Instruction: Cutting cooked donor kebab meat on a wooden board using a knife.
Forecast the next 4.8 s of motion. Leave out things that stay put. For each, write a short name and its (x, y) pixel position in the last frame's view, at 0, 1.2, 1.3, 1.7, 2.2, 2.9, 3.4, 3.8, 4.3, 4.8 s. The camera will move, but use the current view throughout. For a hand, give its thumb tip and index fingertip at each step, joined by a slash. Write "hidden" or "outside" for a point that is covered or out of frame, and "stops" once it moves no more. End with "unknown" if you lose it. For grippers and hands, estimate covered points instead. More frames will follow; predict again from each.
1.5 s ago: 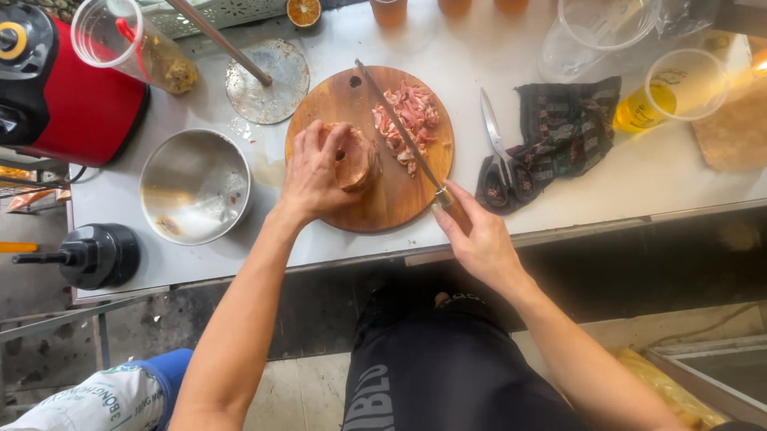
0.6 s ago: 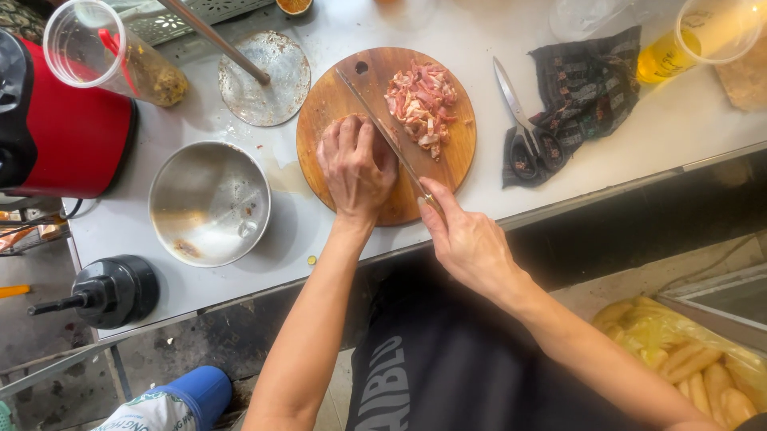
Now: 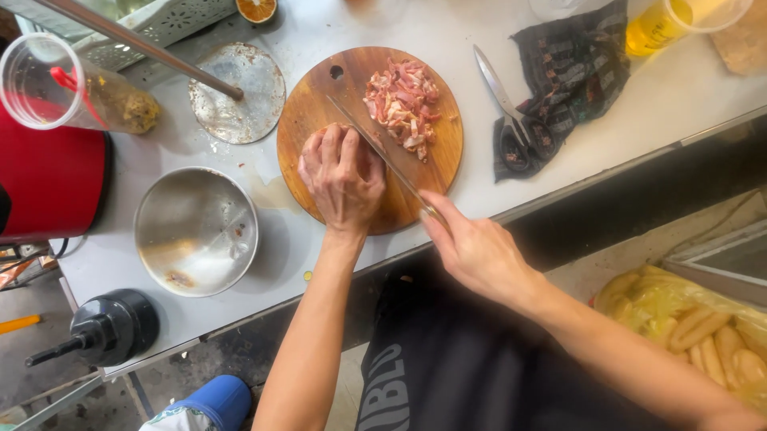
kitchen knife: (391, 166) (391, 164) (403, 172) (386, 162) (388, 176) (375, 155) (406, 188) (408, 188) (389, 173) (406, 189)
right hand: (428, 222)/(418, 200) (422, 212)/(415, 192) (436, 218)/(425, 198) (426, 224)/(418, 200) (429, 239)/(417, 214) (415, 207)/(406, 189) (445, 245)/(435, 224) (443, 238)/(435, 219) (430, 236)/(419, 213) (449, 252)/(438, 230)

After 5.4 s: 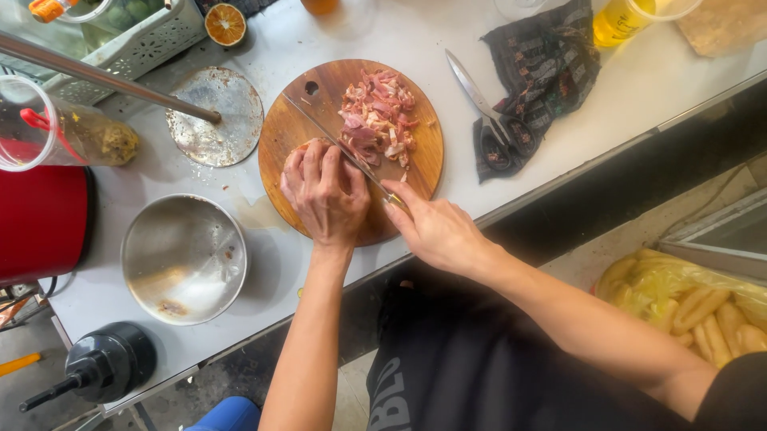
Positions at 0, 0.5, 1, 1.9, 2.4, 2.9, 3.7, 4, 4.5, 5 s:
kitchen knife: (351, 158) (380, 185) (386, 189) (376, 173) (358, 169) (361, 167) (377, 182) (353, 159) (377, 180) (400, 171)
right hand: (395, 208)/(387, 190) (424, 241)/(413, 218) (425, 236)/(415, 216) (415, 226)/(405, 202) (401, 223)/(391, 202) (405, 224)/(396, 202) (417, 233)/(408, 211) (393, 203)/(384, 185) (415, 230)/(407, 211) (436, 216)/(426, 198)

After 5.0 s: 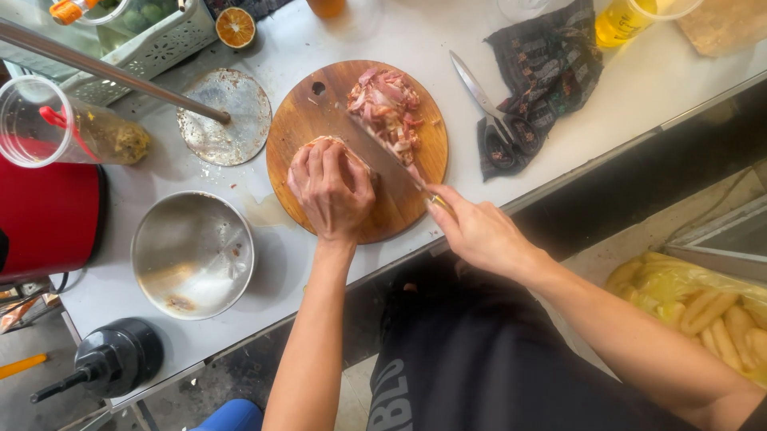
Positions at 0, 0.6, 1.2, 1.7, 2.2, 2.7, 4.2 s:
kitchen knife: (399, 163) (377, 181) (361, 161) (361, 163) (385, 187) (377, 178) (392, 155)
right hand: (435, 207)/(425, 190) (423, 241)/(414, 218) (404, 211)/(394, 193) (404, 215)/(395, 196) (430, 242)/(420, 223) (422, 226)/(411, 210) (427, 210)/(418, 193)

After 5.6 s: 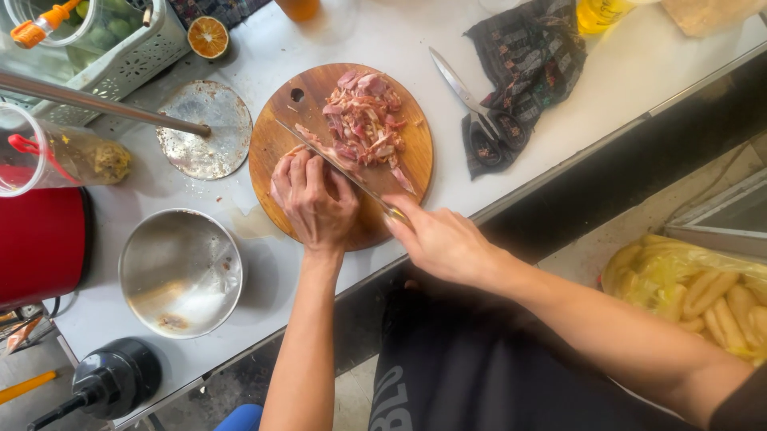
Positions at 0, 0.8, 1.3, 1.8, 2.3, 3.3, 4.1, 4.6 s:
kitchen knife: (348, 175) (350, 172) (329, 157) (364, 185) (366, 184) (355, 191) (348, 186) (332, 172)
right hand: (396, 222)/(387, 206) (396, 216)/(389, 204) (373, 198)/(367, 186) (410, 231)/(401, 219) (412, 231)/(403, 218) (394, 240)/(387, 216) (388, 235)/(383, 214) (378, 220)/(368, 200)

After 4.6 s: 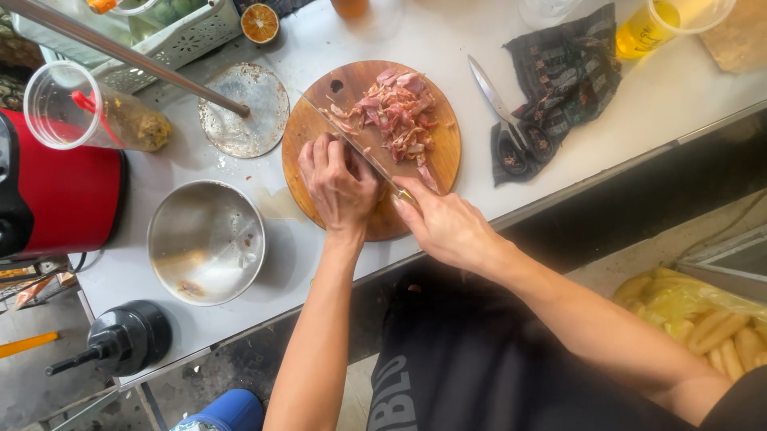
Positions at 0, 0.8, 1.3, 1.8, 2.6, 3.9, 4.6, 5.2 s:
kitchen knife: (363, 154) (368, 153) (358, 142) (374, 160) (387, 173) (413, 184) (393, 191) (378, 167)
left hand: (355, 150)/(350, 154) (353, 149)/(348, 151) (349, 150)/(346, 153) (349, 150)/(347, 150) (351, 154)/(349, 151) (350, 178)/(309, 189) (321, 172)/(306, 150) (366, 167)/(359, 149)
right hand: (402, 204)/(393, 186) (406, 198)/(396, 187) (388, 178)/(381, 170) (413, 205)/(404, 192) (429, 219)/(418, 207) (450, 236)/(441, 219) (426, 239)/(420, 219) (414, 220)/(407, 201)

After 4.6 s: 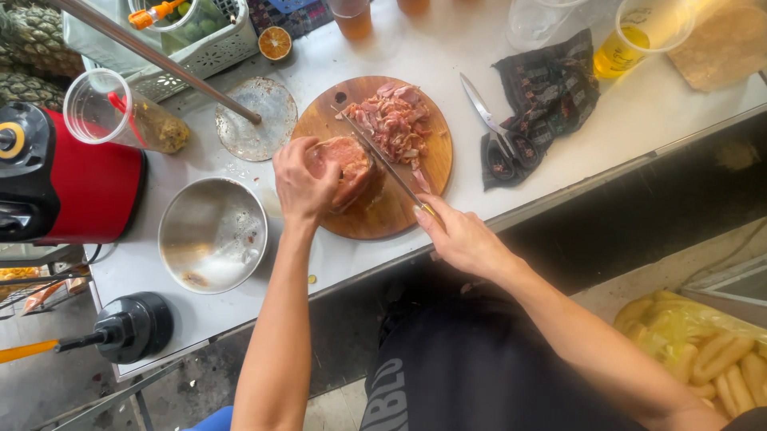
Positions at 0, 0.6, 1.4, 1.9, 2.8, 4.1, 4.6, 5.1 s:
kitchen knife: (391, 171) (379, 153) (378, 150) (384, 154) (396, 172) (374, 147) (385, 162) (380, 156)
large chunk of kebab meat: (338, 170) (344, 161) (342, 153) (344, 154) (346, 156) (346, 158) stops
left hand: (330, 162)/(318, 142) (370, 156)/(364, 140) (365, 151)/(365, 136) (364, 153)/(362, 136) (368, 152)/(367, 140) (368, 154)/(369, 144) (366, 157)/(365, 145) (368, 157)/(361, 139)
right hand: (417, 212)/(415, 201) (409, 198)/(405, 186) (409, 190)/(402, 182) (414, 190)/(408, 184) (425, 219)/(421, 207) (400, 187)/(394, 178) (414, 203)/(409, 193) (409, 205)/(404, 191)

